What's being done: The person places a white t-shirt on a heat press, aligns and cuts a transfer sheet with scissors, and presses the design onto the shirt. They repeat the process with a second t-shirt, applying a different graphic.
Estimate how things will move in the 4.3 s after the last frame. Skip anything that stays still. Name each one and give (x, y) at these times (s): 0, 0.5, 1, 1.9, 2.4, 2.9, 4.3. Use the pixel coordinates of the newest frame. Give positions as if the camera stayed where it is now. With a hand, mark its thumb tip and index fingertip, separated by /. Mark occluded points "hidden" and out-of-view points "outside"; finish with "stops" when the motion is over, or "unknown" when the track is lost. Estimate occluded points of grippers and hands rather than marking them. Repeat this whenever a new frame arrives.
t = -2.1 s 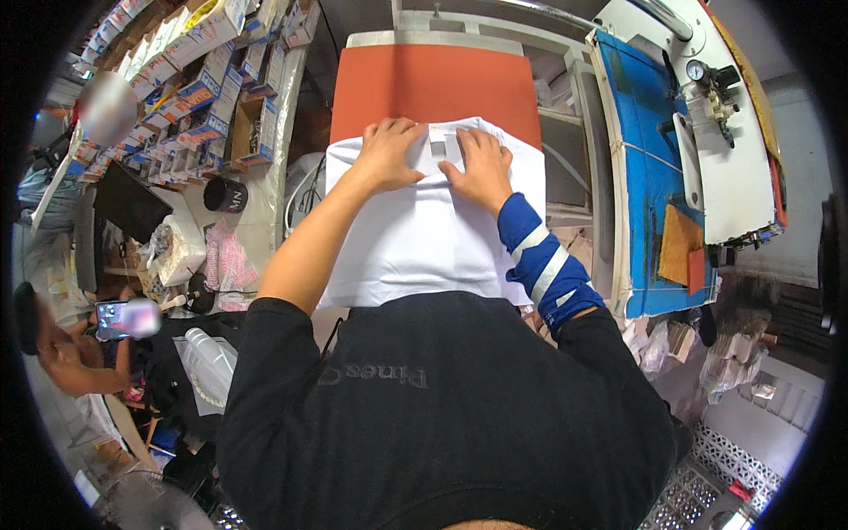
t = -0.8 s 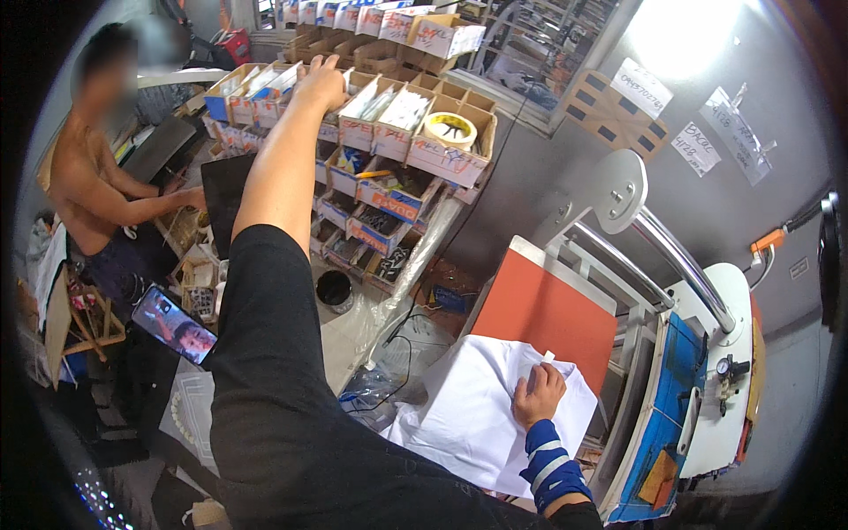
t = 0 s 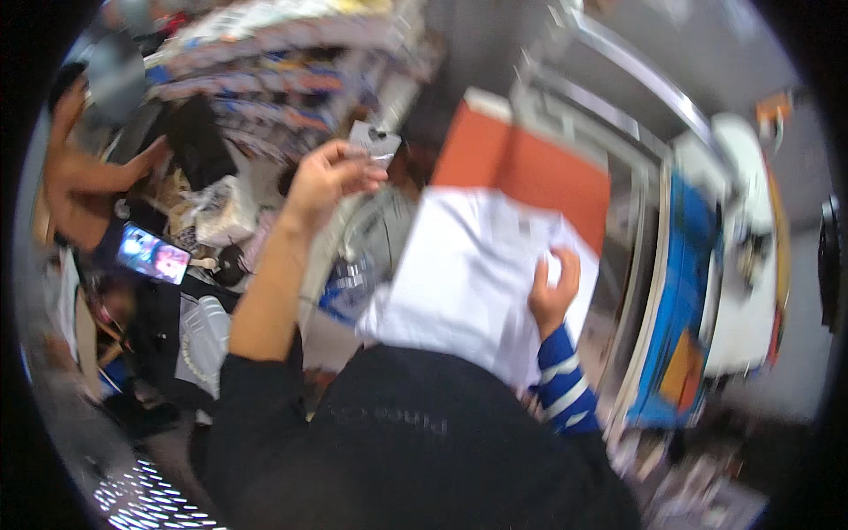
small neck label transfer with heart logo: (375, 143) (515, 256) (510, 228) (515, 230) (518, 231) (518, 231) hidden
blue and white heat press head: (702, 285) (702, 285) (702, 285) (702, 285) (702, 285) (701, 289) (620, 287)
left hand: (363, 157)/(366, 154) (476, 269)/(475, 254) (493, 251)/(484, 238) (491, 256)/(505, 246) (429, 224)/(436, 217) (491, 243)/(495, 233) (362, 324)/(364, 314)
right hand: (542, 263)/(551, 250) (517, 260)/(519, 263) (531, 260)/(539, 261) (525, 265)/(521, 247) (724, 360)/(725, 363) (716, 353)/(715, 358) (633, 360)/(714, 359)

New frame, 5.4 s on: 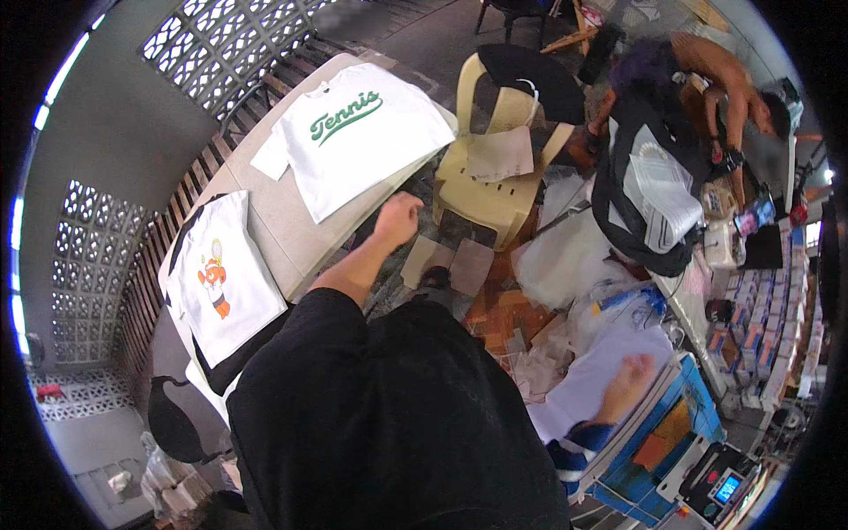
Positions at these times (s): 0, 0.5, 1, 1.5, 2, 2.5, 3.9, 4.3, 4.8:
left hand: (413, 211)/(420, 207) (351, 137)/(339, 123) (336, 151)/(330, 132) (385, 119)/(378, 114) (389, 122)/(383, 114) (376, 124)/(375, 126) (378, 146)/(380, 134) (399, 127)/(397, 119) (499, 290)/(494, 274)
right hand: (628, 361)/(643, 354) (501, 358)/(506, 356) (471, 347)/(474, 351) (451, 389)/(449, 395) (507, 223)/(514, 223) (398, 170)/(397, 148) (415, 174)/(416, 160) (670, 318)/(681, 314) (703, 435)/(716, 441)

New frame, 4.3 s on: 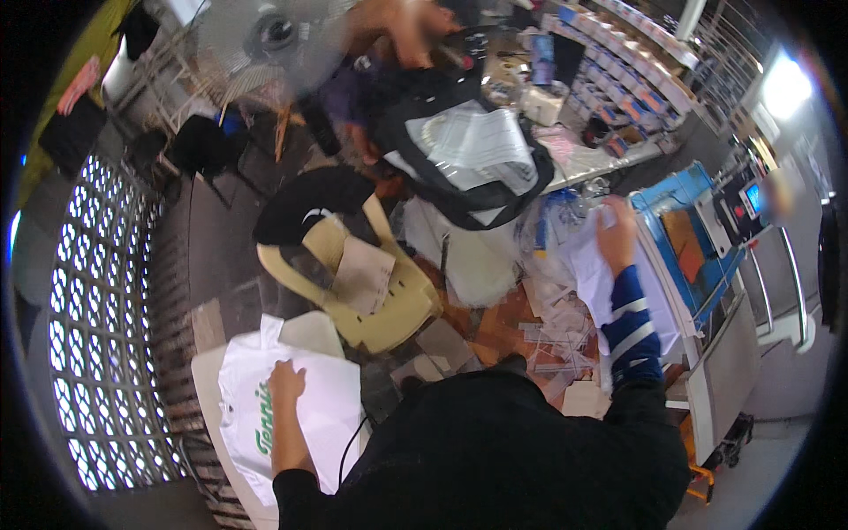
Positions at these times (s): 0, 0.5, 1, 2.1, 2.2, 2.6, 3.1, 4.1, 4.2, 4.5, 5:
plain white t-shirt: (594, 281) (594, 281) (594, 281) (594, 281) (594, 281) (594, 281) (594, 281) (594, 281) (594, 281) (594, 281) (633, 245)
blue and white heat press head: (702, 236) (702, 236) (702, 236) (702, 236) (702, 236) (702, 236) (707, 220) (738, 311) (734, 318) (736, 334) (743, 339)
small red rubber pad: hidden hidden hidden hidden hidden hidden hidden hidden hidden (721, 249) (741, 338)
translucent transfer sheet with tennis court graphic: (477, 143) (477, 143) (466, 151) (439, 147) stops
left hand: (300, 367)/(290, 362) (494, 347)/(477, 344) (494, 176)/(477, 154) (508, 155)/(510, 147) (575, 183)/(577, 178) (572, 281)/(565, 279) (559, 301)/(542, 305) (660, 209)/(660, 204) (660, 207)/(660, 203) (717, 240)/(717, 244) (658, 186)/(659, 187)
right hand: (603, 214)/(605, 203) (702, 212)/(712, 201) (710, 210)/(722, 215) (708, 217)/(720, 216) (707, 219)/(718, 215) (706, 222)/(718, 214) (711, 223)/(719, 217) (747, 329)/(740, 346) (747, 333)/(739, 350) (751, 343)/(745, 360) (750, 347)/(752, 358)

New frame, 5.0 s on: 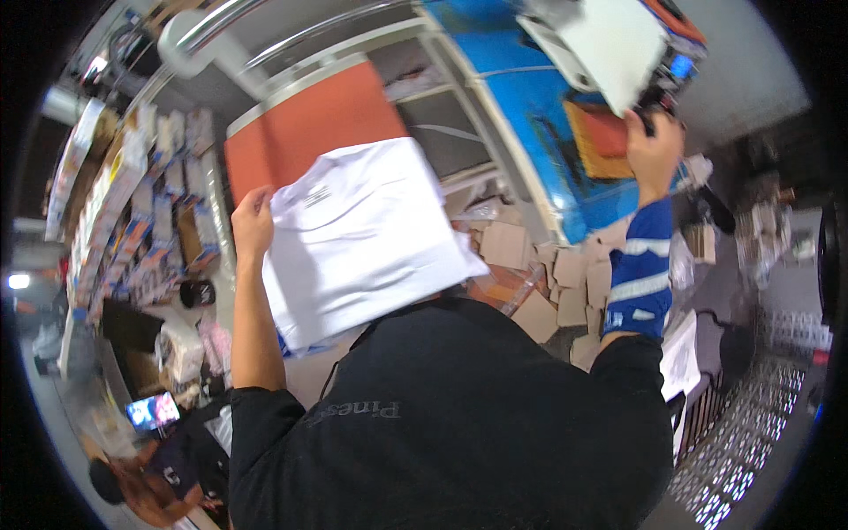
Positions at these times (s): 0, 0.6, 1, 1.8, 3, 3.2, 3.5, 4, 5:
plain white t-shirt: (360, 238) (353, 260) (339, 269) (318, 194) (355, 190) (357, 197) (352, 200) (352, 209) (363, 201)
blue and white heat press head: (583, 86) (572, 59) stops
left hand: (267, 196)/(269, 189) (233, 271)/(227, 269) (179, 303)/(178, 300) (187, 165)/(188, 164) (274, 309)/(281, 305) (270, 310)/(281, 306) (266, 313)/(277, 310) (277, 322)/(284, 317) (288, 299)/(306, 297)
right hand: (625, 110)/(640, 113) (482, 158)/(488, 151) (563, 166)/(561, 158) (444, 38)/(449, 33) (525, 219)/(514, 223) (490, 229)/(481, 237) (506, 218)/(494, 211) (511, 215)/(500, 216) (464, 233)/(455, 241)

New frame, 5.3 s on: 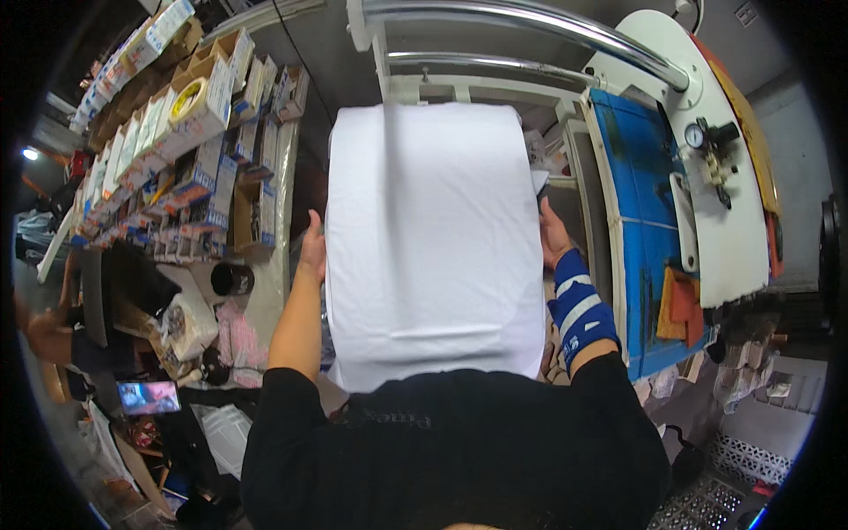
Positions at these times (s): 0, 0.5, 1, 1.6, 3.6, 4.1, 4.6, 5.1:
translucent transfer sheet with tennis court graphic: (228, 437) (228, 437) (228, 437) (228, 437) (235, 451) (407, 256) (432, 269) (440, 274)
black-handled scissors: hidden hidden hidden hidden hidden (766, 270) (506, 366) (510, 353)
left hand: (314, 213)/(350, 217) (274, 173)/(285, 170) (289, 166)/(297, 162) (314, 242)/(341, 248) (215, 455)/(223, 447) (438, 283)/(412, 250) (440, 301)/(451, 271) (493, 318)/(503, 304)
right hand: (543, 200)/(514, 204) (552, 165)/(539, 166) (565, 168)/(547, 169) (543, 245)/(524, 246) unknown

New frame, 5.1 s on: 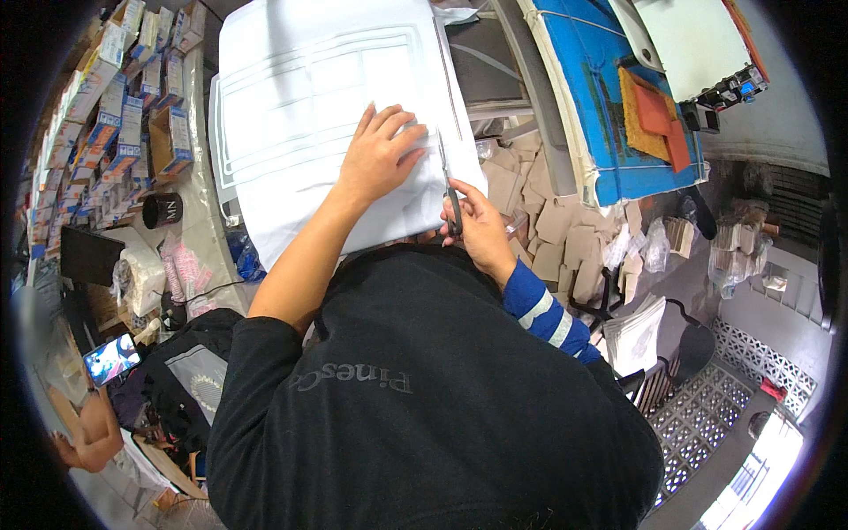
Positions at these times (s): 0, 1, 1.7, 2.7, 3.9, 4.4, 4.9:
translucent transfer sheet with tennis court graphic: (331, 106) (329, 111) (330, 116) (331, 118) (324, 123) (335, 128) (341, 89)
black-handled scissors: (449, 192) (451, 176) (446, 162) (441, 194) (443, 143) (454, 122) (439, 205)
left hand: (418, 152)/(423, 131) (427, 148)/(435, 138) (420, 155)/(428, 143) (416, 173)/(427, 158) (410, 174)/(420, 162) (386, 157)/(352, 129) (367, 139)/(365, 103)
right hand: (443, 203)/(446, 182) (444, 180)/(446, 165) (437, 163)/(441, 153) (433, 200)/(438, 184) (441, 157)/(439, 139) (444, 124)/(449, 117) (438, 220)/(435, 200)

